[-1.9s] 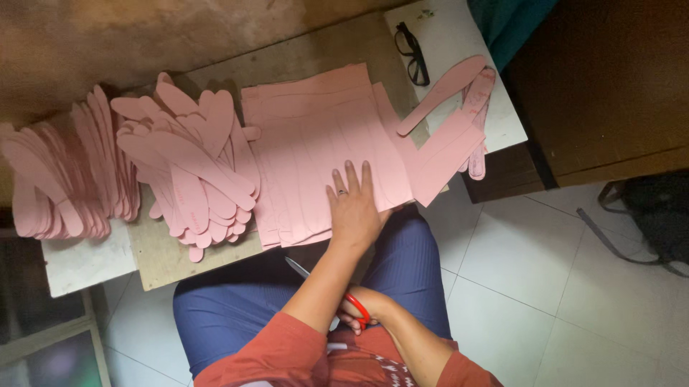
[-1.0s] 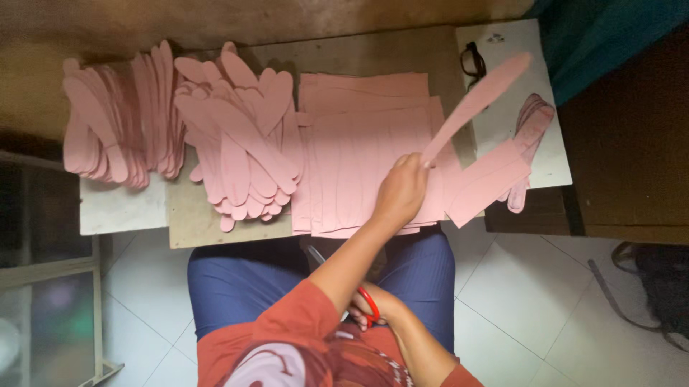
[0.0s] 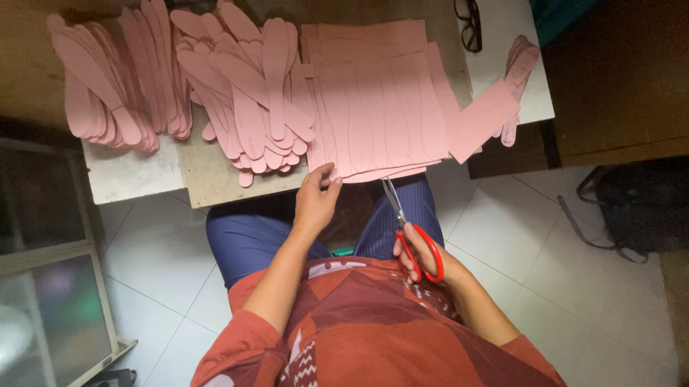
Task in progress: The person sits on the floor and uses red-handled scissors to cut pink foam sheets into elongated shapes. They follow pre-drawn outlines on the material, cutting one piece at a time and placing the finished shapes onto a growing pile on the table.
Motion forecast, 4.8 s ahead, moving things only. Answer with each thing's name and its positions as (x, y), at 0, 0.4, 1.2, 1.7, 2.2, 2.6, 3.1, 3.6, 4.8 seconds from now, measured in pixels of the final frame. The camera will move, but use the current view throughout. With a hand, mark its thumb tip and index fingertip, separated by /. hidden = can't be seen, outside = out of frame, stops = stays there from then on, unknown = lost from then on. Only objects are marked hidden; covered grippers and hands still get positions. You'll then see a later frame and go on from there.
red-handled scissors: (403, 219) (388, 206) (387, 216) (393, 220) (384, 226) (403, 218) (392, 206) (410, 171) (388, 235)
pink sheet with drawn outlines: (383, 116) (383, 116) (384, 112) (392, 93) (397, 37) (393, 89) (393, 89) (405, 78) (375, 145)
thin bunch of pink sheets: (379, 108) (379, 108) (380, 103) (385, 83) (397, 95) (392, 99) stops
left hand: (337, 176)/(329, 163) (332, 175)/(326, 162) (344, 166)/(323, 150) (353, 130)/(351, 124) (326, 80)/(332, 75) (343, 152)/(325, 129) (347, 164)/(333, 144) (347, 161)/(337, 158) (326, 156)/(338, 162)
right hand: (409, 222)/(398, 252) (389, 205)/(382, 235) (387, 214)/(383, 245) (397, 224)/(384, 245) (388, 231)/(379, 252) (410, 218)/(389, 245) (402, 196)/(374, 232) (420, 168)/(397, 201) (389, 237)/(399, 268)

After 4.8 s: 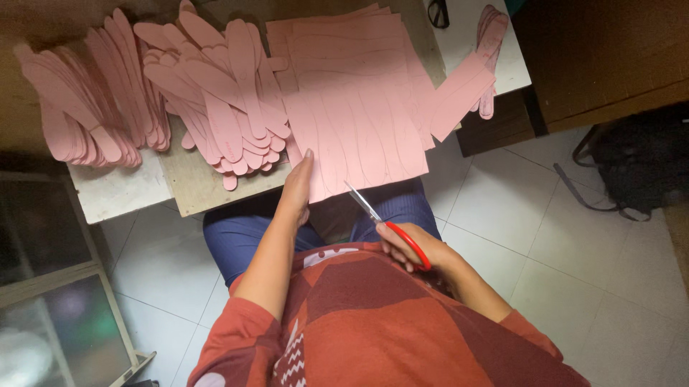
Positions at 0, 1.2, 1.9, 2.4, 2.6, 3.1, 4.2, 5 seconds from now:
red-handled scissors: (378, 220) (358, 216) (373, 218) (376, 209) (379, 207) (382, 207) (385, 208) (387, 202)
pink sheet with drawn outlines: (356, 134) (318, 70) (317, 72) (332, 72) (340, 75) (343, 78) (364, 88) (371, 102)
left hand: (309, 151)/(324, 155) (306, 158)/(299, 138) (312, 164)/(294, 137) (318, 161)/(306, 138) (327, 164)/(316, 143) (325, 165)/(313, 142) (321, 168)/(307, 141) (328, 162)/(315, 136)
right hand: (378, 222)/(392, 252) (357, 240)/(341, 226) (368, 237)/(369, 241) (376, 225)/(374, 238) (378, 221)/(374, 235) (383, 224)/(388, 243) (396, 221)/(395, 246) (397, 214)/(374, 231)

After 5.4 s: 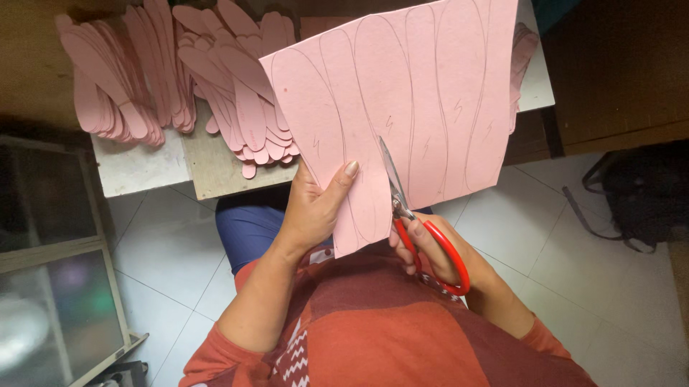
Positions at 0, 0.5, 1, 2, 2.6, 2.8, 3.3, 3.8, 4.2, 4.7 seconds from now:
red-handled scissors: (402, 207) (404, 208) (406, 210) (397, 208) (401, 212) (401, 213) (400, 214) (400, 202) (401, 200) (402, 187)
pink sheet with drawn outlines: (398, 118) (397, 115) (392, 116) (410, 139) (407, 135) (407, 134) (410, 139) (406, 141) (408, 140) (416, 144)
left hand: (353, 166)/(347, 143) (349, 166)/(343, 141) (343, 164)/(337, 138) (343, 168)/(339, 143) (343, 167)/(337, 141) (343, 165)/(337, 140) (338, 147)/(336, 134) (343, 149)/(341, 137) (346, 147)/(343, 137) (360, 150)/(358, 141)
right hand: (414, 219)/(394, 246) (414, 218)/(406, 250) (409, 218)/(412, 247) (410, 220)/(401, 251) (401, 219)/(400, 249) (398, 220)/(395, 246) (398, 221)/(402, 250) (398, 207)/(393, 237) (397, 203)/(390, 231) (400, 191)/(394, 218)

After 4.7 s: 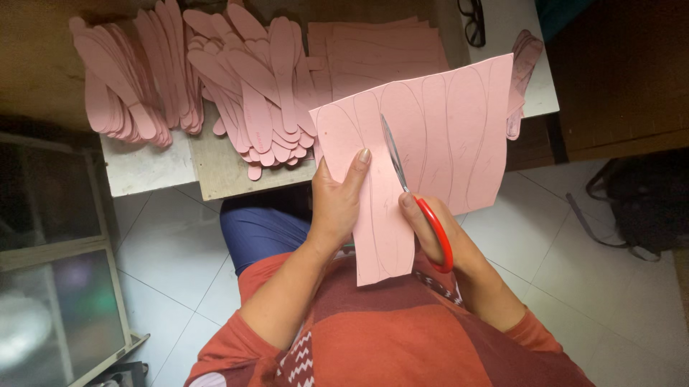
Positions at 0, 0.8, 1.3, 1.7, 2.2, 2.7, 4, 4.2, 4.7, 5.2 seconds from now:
red-handled scissors: (407, 191) (406, 198) (406, 183) (403, 180) (395, 168) (370, 117) (372, 217) (374, 222) (416, 177) (443, 169)
pink sheet with drawn outlines: (422, 148) (423, 153) (427, 155) (422, 151) (410, 143) (402, 106) (393, 122) stops
narrow pink strip with outlines: hidden hidden hidden hidden hidden (346, 160) (334, 194) (335, 200) (366, 220) (390, 214)
left hand: (366, 154)/(363, 145) (366, 158)/(365, 148) (375, 163)/(372, 152) (372, 161)/(370, 150) (365, 151)/(364, 141) (345, 122)/(346, 115) (330, 172)/(330, 162) (333, 174)/(329, 162) (367, 199)/(362, 182) outside
right hand: (405, 195)/(398, 222) (404, 203)/(393, 228) (405, 189)/(389, 211) (404, 182)/(395, 214) (396, 169)/(379, 196) (370, 118)/(362, 151) (391, 200)/(400, 185) (387, 201)/(402, 189) (377, 215)/(374, 194) (400, 209)/(391, 186)

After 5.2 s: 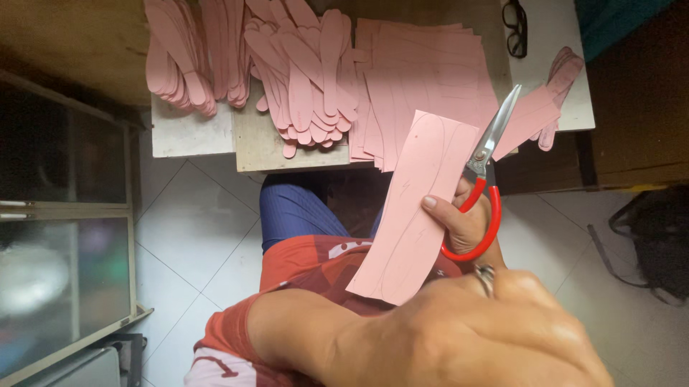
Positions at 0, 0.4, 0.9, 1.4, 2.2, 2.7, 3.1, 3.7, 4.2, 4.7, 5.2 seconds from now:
red-handled scissors: (478, 167) (469, 172) (463, 159) (445, 156) (404, 203) (407, 208) (407, 215) (427, 196) (418, 206) (414, 210) (409, 215)
narrow pink strip with outlines: (418, 206) (422, 164) (397, 198) (359, 238) (354, 241) (362, 244) (350, 247) (344, 183) (320, 200) (314, 197) (306, 184)
left hand: outside/(535, 376) (465, 252)/(456, 225) (372, 226)/(372, 198) (375, 201)/(376, 184) (372, 183)/(373, 159) (376, 187)/(374, 162) (371, 194)/(373, 169) (390, 220)/(392, 180) (372, 196)/(392, 189) (363, 200)/(381, 197) (353, 193)/(360, 181)
right hand: (429, 202)/(422, 180) (422, 204)/(417, 178) (418, 182)/(414, 174) (404, 186)/(407, 186) (397, 235)/(386, 212) (407, 236)/(386, 217) (411, 248)/(395, 242) (444, 217)/(399, 229) (427, 237)/(390, 227) (433, 240)/(388, 237) (428, 241)/(397, 252)

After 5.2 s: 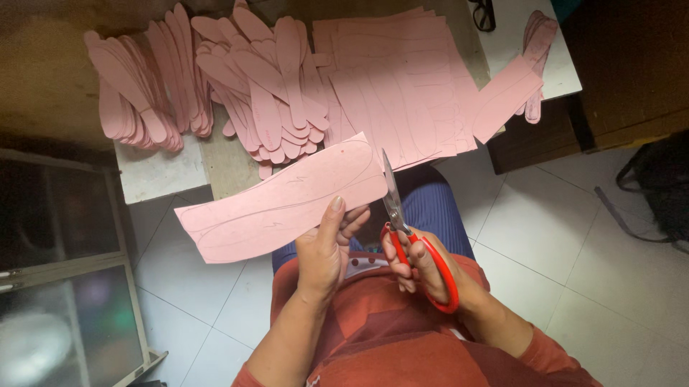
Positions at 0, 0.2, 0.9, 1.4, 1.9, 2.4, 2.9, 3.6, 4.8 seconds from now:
red-handled scissors: (397, 218) (397, 223) (393, 223) (401, 226) (397, 239) (400, 252) (398, 244) (395, 241) (406, 250)
narrow pink strip with outlines: (285, 203) (281, 196) (274, 188) (288, 173) (287, 147) (299, 150) (308, 140) (335, 137) (344, 153)
left hand: (336, 204)/(343, 189) (331, 201)/(337, 187) (364, 196)/(365, 191) (374, 203)/(378, 198) (363, 215)/(363, 200) (358, 226)/(362, 212) (348, 207)/(348, 184) (354, 200)/(351, 192) (358, 207)/(352, 193)
right hand: (420, 245)/(393, 259) (418, 245)/(395, 262) (415, 254)/(378, 247) (421, 259)/(386, 246) (410, 274)/(407, 267) (406, 279)/(420, 278) (400, 262)/(414, 274) (393, 258)/(406, 273) (399, 260)/(410, 273)

